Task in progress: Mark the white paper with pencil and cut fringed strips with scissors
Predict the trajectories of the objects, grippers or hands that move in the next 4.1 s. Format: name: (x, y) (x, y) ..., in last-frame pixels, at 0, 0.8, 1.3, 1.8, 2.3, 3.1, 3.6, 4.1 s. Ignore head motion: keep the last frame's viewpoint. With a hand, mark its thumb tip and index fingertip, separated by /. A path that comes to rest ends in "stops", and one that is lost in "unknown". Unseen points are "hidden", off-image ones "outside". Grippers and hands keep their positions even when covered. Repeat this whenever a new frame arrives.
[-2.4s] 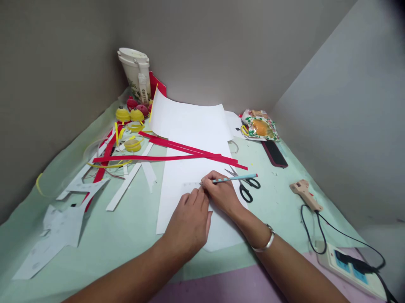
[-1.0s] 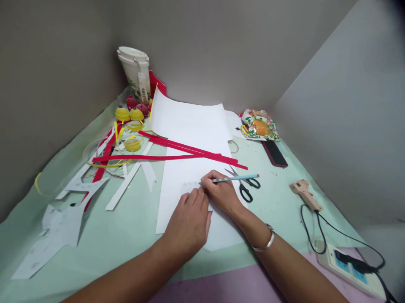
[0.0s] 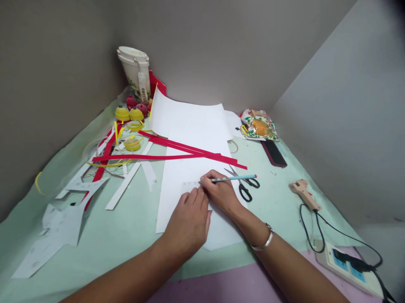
light blue pencil: (228, 178) (228, 179) (228, 179) (229, 178) (228, 178) (240, 177) (238, 177) (230, 179)
right hand: (206, 179)/(203, 185) (206, 180)/(204, 185) (206, 179)/(204, 185) (206, 179)/(204, 185) (207, 179)/(205, 185) (214, 171)/(212, 172) (210, 179)/(207, 180) (208, 179)/(207, 184)

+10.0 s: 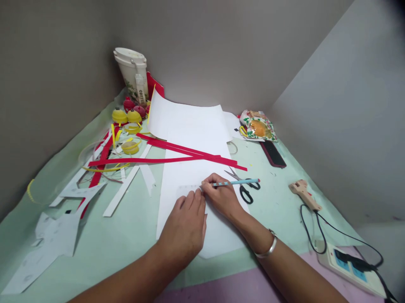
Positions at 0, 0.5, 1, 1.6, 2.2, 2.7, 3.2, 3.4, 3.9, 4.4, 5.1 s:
light blue pencil: (230, 183) (234, 182) (231, 183) (229, 184) (229, 184) (230, 183) (230, 183) (230, 183) (230, 182) (229, 183) (245, 186)
right hand: (206, 184)/(206, 189) (209, 183)/(208, 187) (207, 184)/(205, 188) (206, 183)/(205, 188) (205, 183)/(205, 188) (206, 183)/(205, 188) (205, 183)/(205, 188) (206, 182)/(205, 187) (207, 184)/(206, 189) (206, 183)/(206, 188) (216, 177)/(216, 176)

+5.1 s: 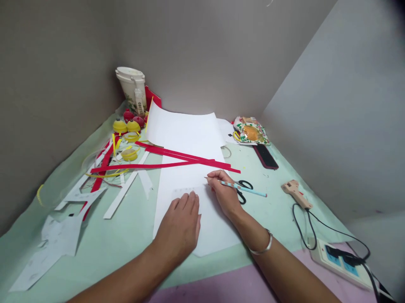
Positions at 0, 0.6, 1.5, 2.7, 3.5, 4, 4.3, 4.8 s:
light blue pencil: (236, 187) (228, 190) (223, 188) stops
right hand: (210, 180)/(210, 178) (203, 184)/(201, 183) (201, 186)/(201, 192) stops

